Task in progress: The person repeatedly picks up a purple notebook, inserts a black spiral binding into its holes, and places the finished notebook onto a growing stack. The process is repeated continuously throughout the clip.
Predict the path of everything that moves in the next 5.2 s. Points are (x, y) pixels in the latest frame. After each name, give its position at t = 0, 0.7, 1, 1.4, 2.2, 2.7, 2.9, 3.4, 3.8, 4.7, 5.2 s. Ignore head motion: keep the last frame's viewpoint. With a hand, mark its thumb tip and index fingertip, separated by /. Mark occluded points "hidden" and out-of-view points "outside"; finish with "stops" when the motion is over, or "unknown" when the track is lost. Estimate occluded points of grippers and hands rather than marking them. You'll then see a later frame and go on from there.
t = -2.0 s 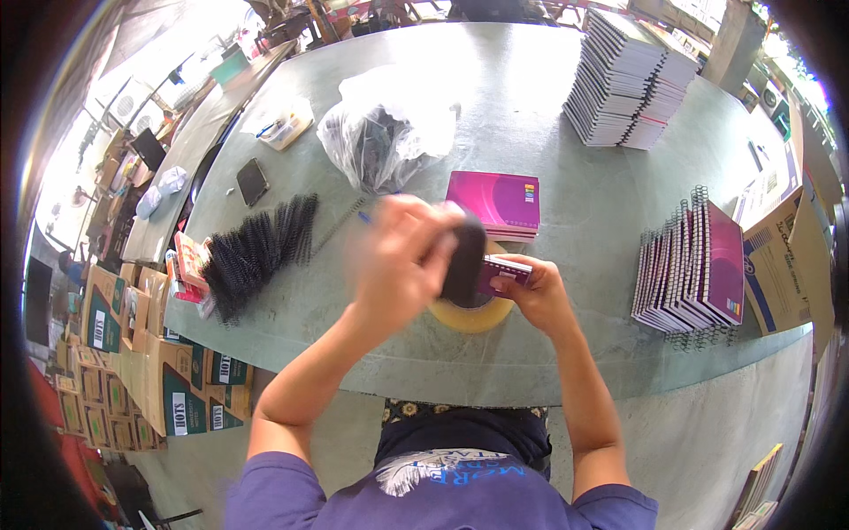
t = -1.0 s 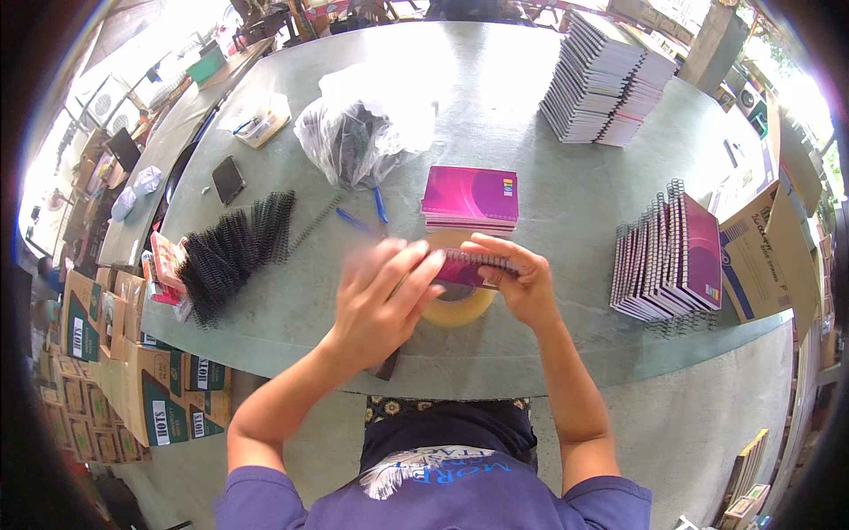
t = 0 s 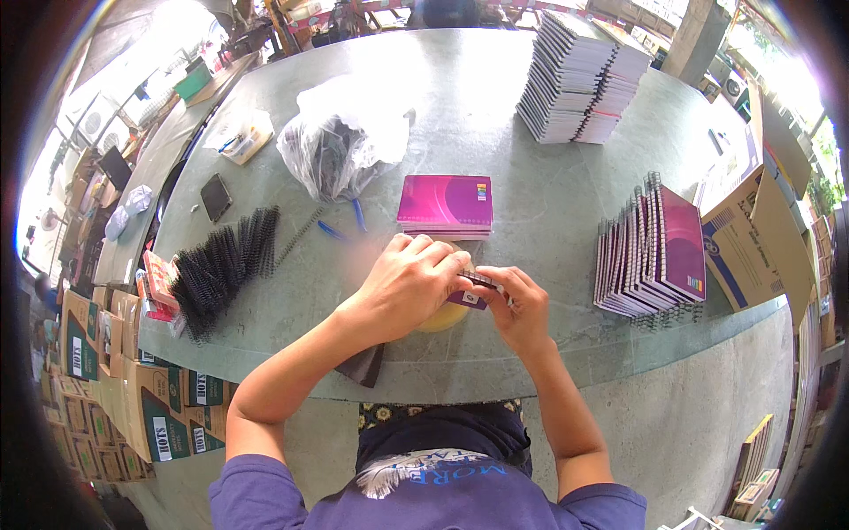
purple notebook: (462, 291) (414, 271) (412, 273) (451, 275) (683, 237) stops
purple notebook: (446, 200) (446, 200) (446, 200) (446, 200) (446, 200) (446, 200) (421, 186) (422, 231) (431, 261) (404, 257) (416, 262)
black spiral coil: (471, 277) (410, 258) (408, 261) (458, 266) (662, 232) stops
left hand: (460, 289)/(464, 261) (485, 298)/(490, 283) (481, 295)/(489, 283) (453, 280)/(456, 262) (373, 326)/(367, 280) (320, 311)/(311, 288) (324, 322)/(314, 298) (422, 250)/(420, 220) (421, 275)/(414, 243) (380, 246)/(405, 238) (424, 280)/(421, 261)
right hand: (477, 287)/(482, 266) (484, 292)/(483, 285) (487, 290)/(486, 286) (479, 282)/(483, 271) (704, 242)/(703, 225) (446, 218)/(440, 188) (435, 225)/(426, 204) (489, 236)/(497, 204) (466, 265)/(475, 235) (456, 262)/(460, 244) (440, 259)/(460, 225)

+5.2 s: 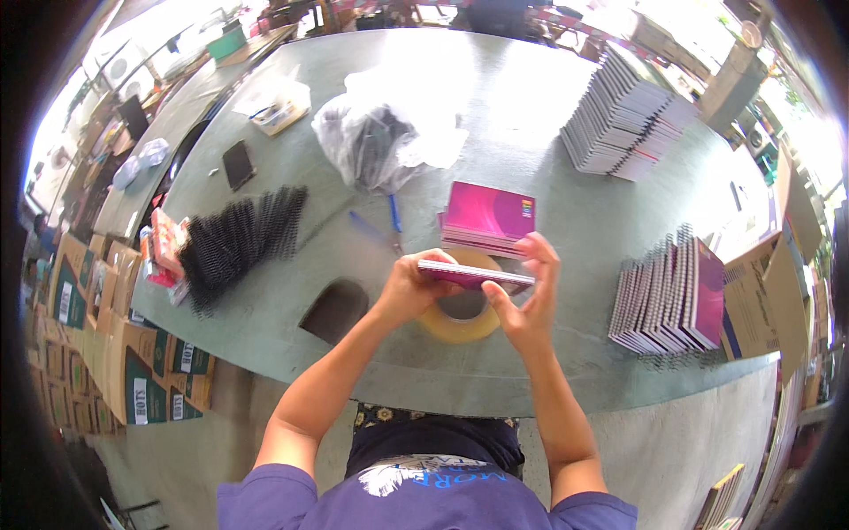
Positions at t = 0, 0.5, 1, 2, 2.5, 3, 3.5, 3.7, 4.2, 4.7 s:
black rubber pad: (333, 311) (333, 311) (333, 311) (333, 311) (333, 311) (371, 351) (433, 294) (445, 298) (483, 305) (471, 348)
purple notebook: (475, 276) (471, 269) (470, 273) (466, 279) (463, 281) (459, 270) (481, 273) (481, 269) (504, 277) (475, 288)
black spiral coil: (320, 223) (342, 211) (395, 263) (396, 269) (401, 272) (377, 265) (384, 233) (430, 244) (501, 266) (469, 268)
left hand: (461, 289)/(462, 270) (339, 209)/(339, 199) (402, 268)/(400, 253) (404, 273)/(397, 261) (404, 274)/(394, 262) (374, 325)/(379, 285) (419, 262)/(429, 234) (430, 271)/(439, 244) (467, 262)/(478, 241) (463, 315)/(472, 291)
right hand: (488, 274)/(514, 244) (446, 272)/(449, 261) (427, 264)/(440, 248) (431, 281)/(433, 264) (425, 276)/(429, 261) (479, 273)/(479, 256) (487, 282)/(486, 264) (487, 280)/(485, 264) (489, 288)/(485, 269) (489, 296)/(477, 272)

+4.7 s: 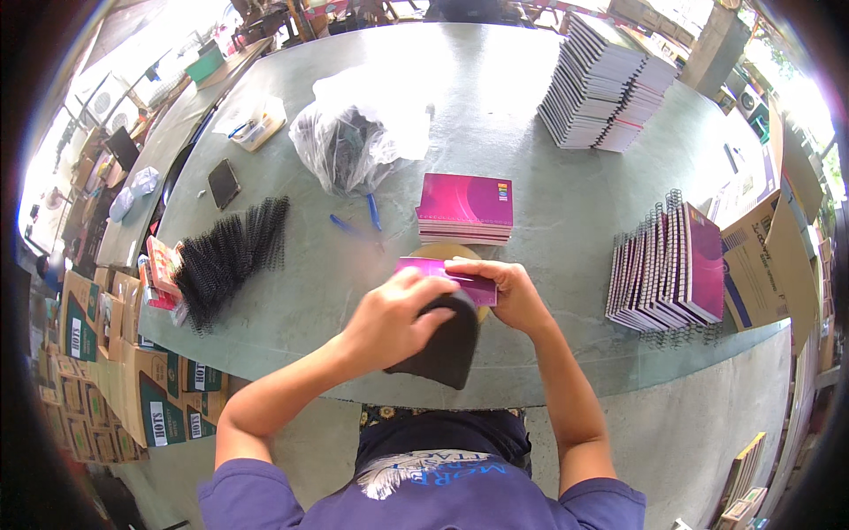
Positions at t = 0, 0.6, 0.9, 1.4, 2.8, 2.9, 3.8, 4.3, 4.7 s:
black rubber pad: (442, 343) (362, 357) stops
purple notebook: (451, 280) (476, 287) (472, 290) (479, 290) (430, 271) (423, 272) (702, 254) (707, 260) (707, 260)
purple notebook: (467, 200) (467, 200) (467, 200) (467, 200) (467, 200) (467, 200) (467, 200) (467, 200) (459, 241)
black spiral coil: (438, 261) (480, 279) (480, 284) (481, 283) (426, 255) (415, 255) (677, 247) (688, 252) (688, 252)
left hand: (437, 309)/(442, 285) (461, 289)/(467, 265) (467, 287)/(465, 276) (476, 287)/(474, 270) (497, 284)/(501, 275) (494, 283)/(496, 274) (514, 278)/(522, 257) (427, 226)/(430, 205) (360, 225)/(352, 222)
right hand: (467, 286)/(451, 264) (472, 293)/(469, 269) (478, 294)/(484, 275) (494, 288)/(486, 270) (497, 285)/(490, 277) (490, 288)/(486, 276) (683, 302)/(688, 277) (562, 274)/(562, 249) (460, 258)/(452, 238)

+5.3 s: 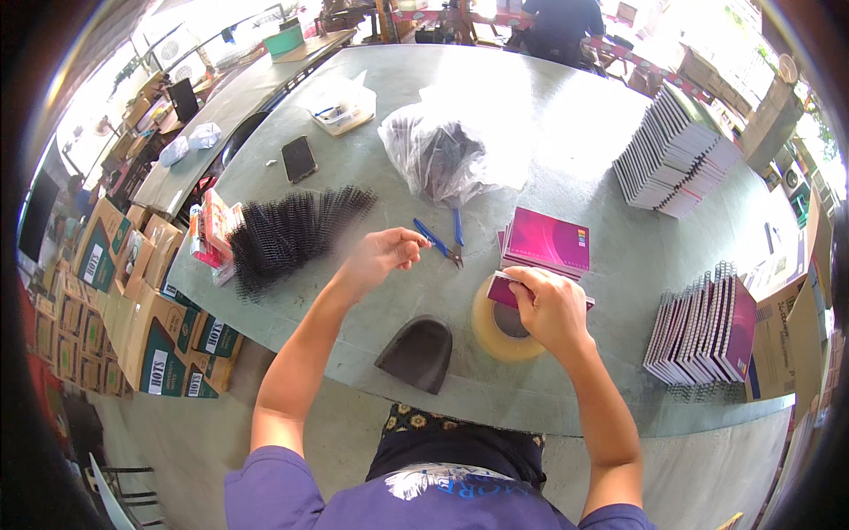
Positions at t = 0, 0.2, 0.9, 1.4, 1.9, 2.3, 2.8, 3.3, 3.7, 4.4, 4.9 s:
black rubber pad: (417, 354) (417, 354) (417, 354) (417, 354) (417, 354) (448, 365) (493, 314) (510, 308) (529, 327) (551, 304) (561, 343)
purple notebook: (533, 290) (530, 292) (531, 297) (530, 296) (526, 297) (526, 290) (535, 298) (547, 298) (551, 295) (560, 306) (541, 289)
black spiral coil: (398, 245) (424, 264) (481, 279) (476, 281) (483, 276) (467, 262) (463, 228) (539, 277) (519, 260) (535, 271) (546, 279)
left hand: (413, 248)/(420, 245) (434, 273)/(442, 264) (477, 280)/(470, 273) (466, 287)/(465, 269) (476, 281)/(469, 264) (446, 336)/(458, 314) (496, 277)/(510, 259) (506, 268)/(517, 246) (527, 289)/(536, 272) (537, 280)/(553, 260) (560, 301)/(572, 282)
right hand: (515, 285)/(508, 274) (508, 287)/(503, 279) (502, 289)/(500, 283) (500, 286)/(502, 281) (495, 284)/(502, 271) (537, 304)/(541, 285) (539, 308)/(539, 288) (543, 308)/(543, 291) (545, 307)/(545, 288) (548, 310)/(546, 289) (545, 317)/(540, 294)

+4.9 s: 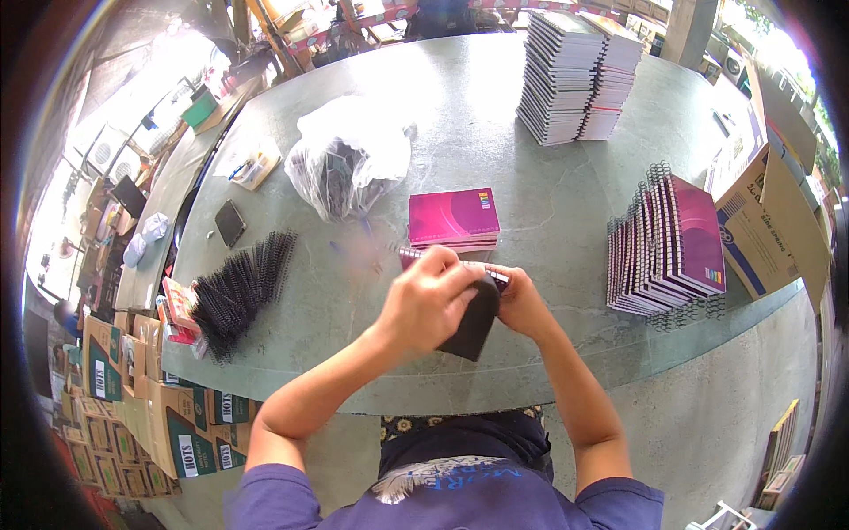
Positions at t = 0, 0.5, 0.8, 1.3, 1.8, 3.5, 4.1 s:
black rubber pad: (471, 321) (374, 353) stops
purple notebook: (455, 269) (441, 280) (472, 291) (433, 284) (433, 289) (706, 231) (706, 231)
purple notebook: (452, 215) (452, 215) (452, 215) (452, 215) (452, 215) (454, 216) (439, 275)
black spiral coil: (444, 260) (433, 263) (481, 285) (420, 273) (424, 276) (683, 225) (683, 225)
left hand: (463, 277)/(465, 255) (367, 338)/(367, 319) (461, 294)/(467, 273) (495, 306)/(500, 291) (494, 302)/(502, 288) (437, 267)/(442, 253) (311, 260)/(307, 253)
right hand: (472, 295)/(459, 274) (471, 286)/(456, 273) (485, 296)/(479, 286) (492, 302)/(491, 295) (496, 301)/(494, 290) (510, 271)/(505, 241) (424, 275)/(424, 264)

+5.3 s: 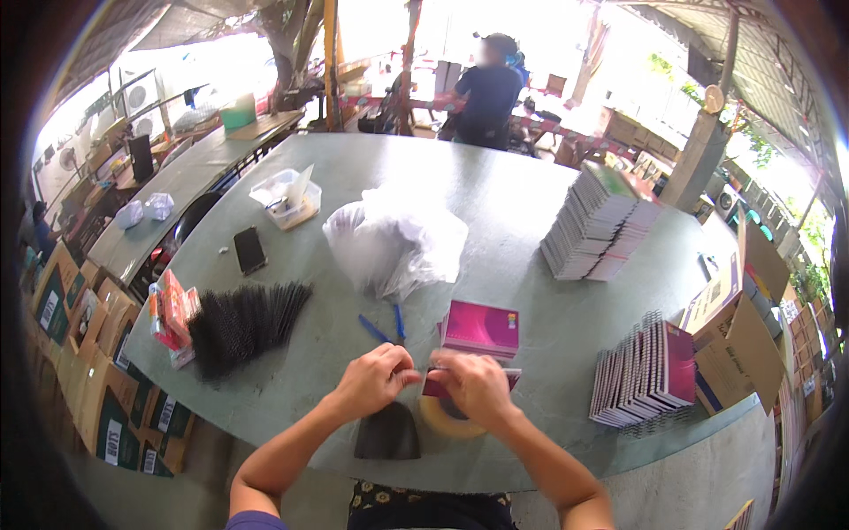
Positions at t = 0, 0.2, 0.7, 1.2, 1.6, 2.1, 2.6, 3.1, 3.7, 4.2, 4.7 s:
black rubber pad: (387, 432) (387, 432) (398, 420) (413, 405) (451, 386) (472, 396) (492, 410) (393, 410) stops
purple notebook: (467, 382) (463, 384) (460, 380) (482, 366) (484, 379) (489, 380) (482, 375) (468, 379) (449, 378) (453, 382) (677, 353)
black spiral coil: (422, 371) (418, 367) (436, 367) (454, 367) (468, 366) (485, 371) (492, 377) (453, 365) (438, 368) (440, 371) (659, 351)
left hand: (415, 374)/(410, 368) (414, 371)/(410, 362) (415, 395)/(405, 374) (406, 386)/(410, 355) (434, 357)/(441, 334) (455, 364)/(464, 346) (481, 378)/(495, 359) (381, 388)/(389, 374) (501, 398)/(508, 388) (508, 399)/(514, 385) (494, 381)/(493, 369)
right hand: (438, 373)/(437, 365) (436, 369)/(438, 357) (451, 365)/(452, 354) (483, 373)/(482, 357) (482, 385)/(481, 367) (478, 392)/(474, 370) (473, 397)/(465, 377) (483, 386)/(478, 366) (493, 396)/(492, 387) (509, 399)/(506, 383) (660, 389)/(666, 369)

